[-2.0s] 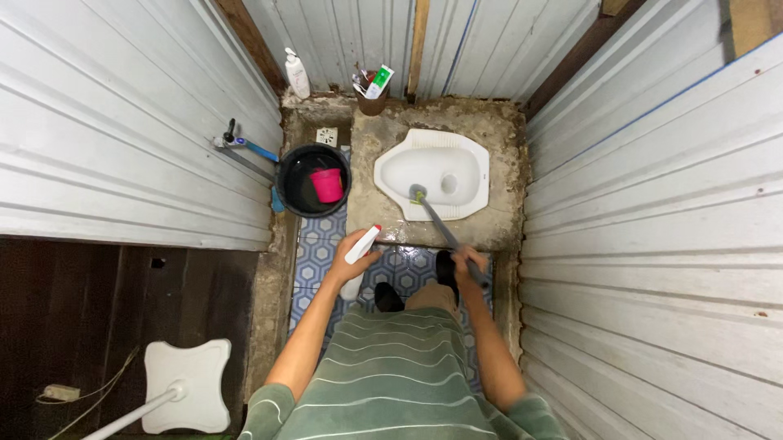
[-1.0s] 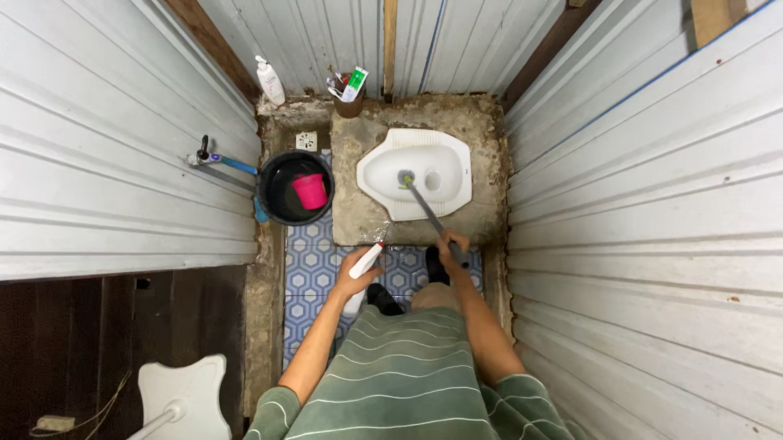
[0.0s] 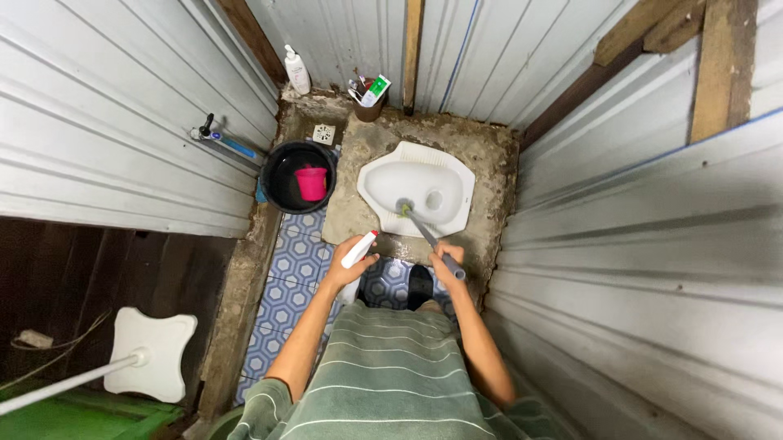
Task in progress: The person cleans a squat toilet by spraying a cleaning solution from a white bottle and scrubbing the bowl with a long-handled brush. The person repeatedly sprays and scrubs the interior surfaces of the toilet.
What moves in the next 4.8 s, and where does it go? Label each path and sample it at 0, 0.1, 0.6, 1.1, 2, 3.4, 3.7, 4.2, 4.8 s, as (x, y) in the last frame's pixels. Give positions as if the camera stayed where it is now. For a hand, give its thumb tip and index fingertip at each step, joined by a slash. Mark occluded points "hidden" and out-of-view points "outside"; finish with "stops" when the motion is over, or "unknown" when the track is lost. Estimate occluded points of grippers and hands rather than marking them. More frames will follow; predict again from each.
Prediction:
white spray bottle: (355, 266) (363, 265) (375, 256) (371, 261) (352, 271) (366, 266) (358, 264) (346, 276) (322, 279)
gray long-handled toilet brush: (431, 240) (436, 237) (442, 219) (443, 229) (436, 242) (431, 213) (441, 235) (420, 244) (404, 252)
left hand: (377, 258)/(374, 246) (385, 255)/(381, 243) (397, 246)/(392, 235) (395, 248)/(390, 236) (374, 262)/(372, 251) (391, 252)/(384, 249) (383, 241)/(371, 244) (373, 251)/(363, 253) (350, 261)/(333, 259)
right hand: (430, 253)/(441, 259) (435, 248)/(446, 255) (443, 237)/(456, 243) (446, 239)/(460, 244) (433, 262)/(443, 268) (432, 240)/(445, 242) (444, 256)/(457, 260) (418, 268)/(429, 273) (393, 271)/(403, 277)

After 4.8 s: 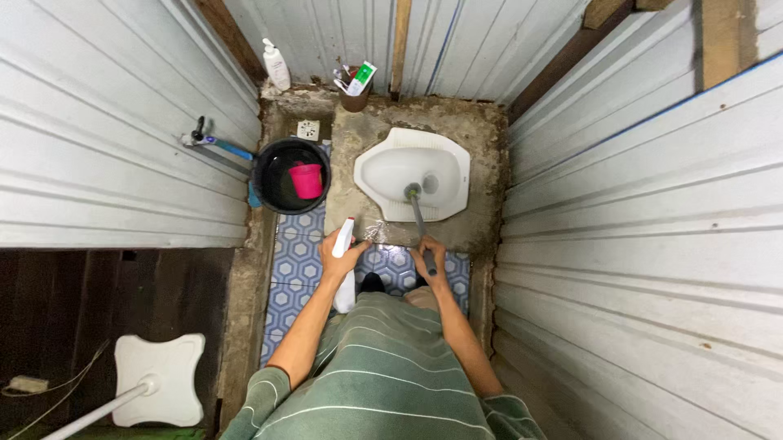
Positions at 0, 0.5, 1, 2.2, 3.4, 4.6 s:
white spray bottle: (344, 262) (337, 269) (352, 262) (391, 248) (369, 250) (380, 250)
gray long-handled toilet brush: (422, 230) (398, 223) (413, 220) (438, 200) (433, 226) (465, 190)
left hand: (371, 242)/(353, 241) (364, 250)/(348, 247) (380, 247)/(364, 231) (415, 229)/(402, 223) (394, 233)/(385, 231) (404, 235)/(395, 228)
right hand: (413, 250)/(423, 255) (394, 247)/(406, 250) (408, 246)/(421, 246) (438, 228)/(452, 225) (427, 259)/(438, 257) (466, 194)/(476, 201)

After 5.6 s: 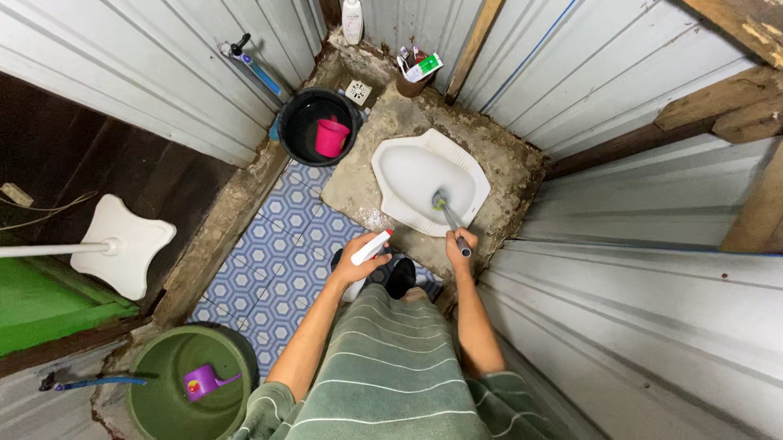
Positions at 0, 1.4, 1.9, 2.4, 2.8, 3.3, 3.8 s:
white spray bottle: (363, 263) (336, 263) (323, 261) (332, 261) (351, 258) (358, 259) (344, 258)
gray long-handled toilet brush: (453, 225) (420, 273) (410, 273) (407, 274) (432, 261) (434, 235) (412, 229)
left hand: (390, 258)/(385, 248) (364, 265)/(360, 249) (352, 267)/(352, 245) (361, 263)/(361, 239) (377, 259)/(380, 242) (384, 262)/(381, 247) (367, 258)/(368, 243)
right hand: (450, 229)/(456, 240) (411, 293)/(416, 303) (404, 285)/(406, 298) (400, 286)/(403, 300) (415, 272)/(423, 283) (405, 267)/(411, 269) (391, 270)/(387, 266)

